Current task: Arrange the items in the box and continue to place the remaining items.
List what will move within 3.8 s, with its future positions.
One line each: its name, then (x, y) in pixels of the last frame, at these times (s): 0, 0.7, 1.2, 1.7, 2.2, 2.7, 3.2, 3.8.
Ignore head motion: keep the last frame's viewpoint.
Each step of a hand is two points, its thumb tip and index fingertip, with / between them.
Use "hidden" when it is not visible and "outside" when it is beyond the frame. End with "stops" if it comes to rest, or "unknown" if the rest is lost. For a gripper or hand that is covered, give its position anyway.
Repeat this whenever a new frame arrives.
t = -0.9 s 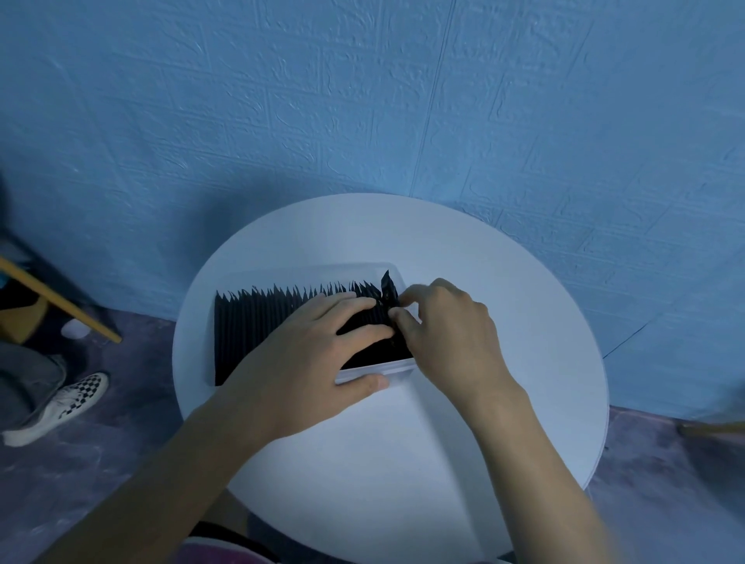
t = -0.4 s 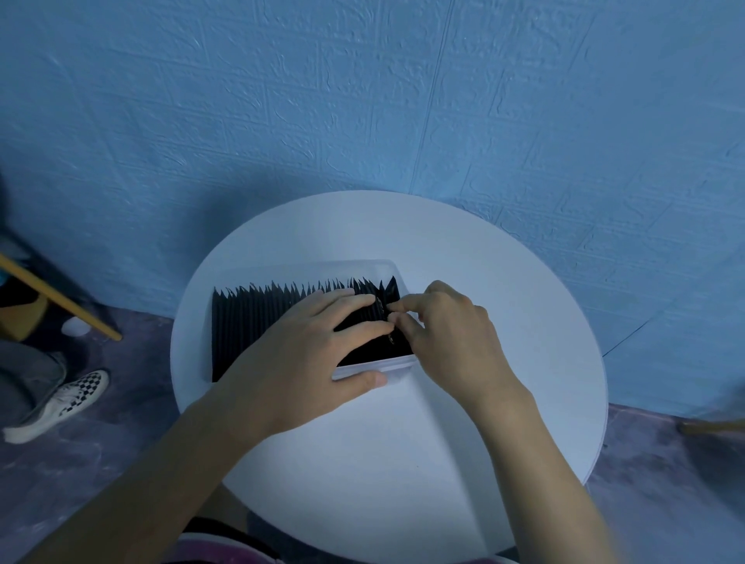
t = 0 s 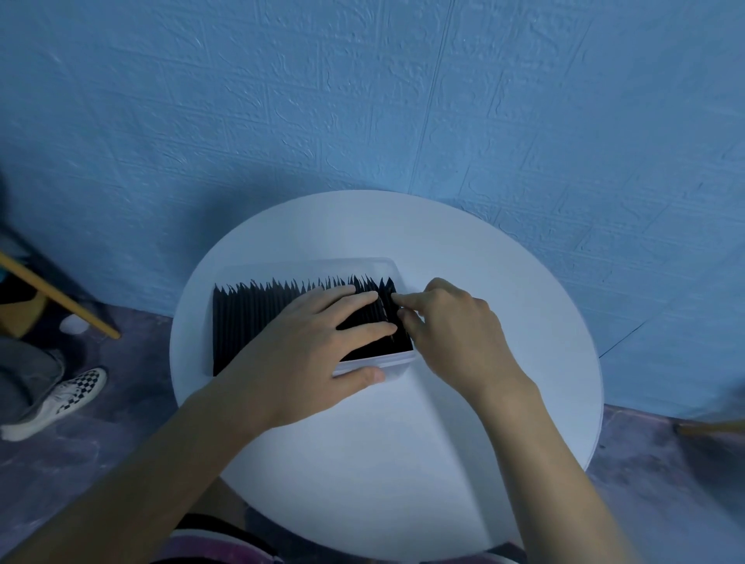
clear plastic box of black packets: (312, 321) (312, 322) (334, 319) (336, 319) (369, 306) (380, 289) (387, 269) (396, 235)
left hand: (378, 364)/(386, 325) (353, 370)/(346, 309) (343, 366)/(337, 316) (324, 356)/(314, 300) (354, 337)/(343, 284) (355, 314)/(333, 263) (357, 287)/(318, 230) (368, 251)/(329, 202)
right hand: (408, 303)/(395, 302) (377, 323)/(371, 290) (367, 321)/(363, 297) (353, 325)/(354, 284) (379, 314)/(410, 269) (414, 298)/(443, 259) (438, 275)/(469, 245) (433, 240)/(467, 216)

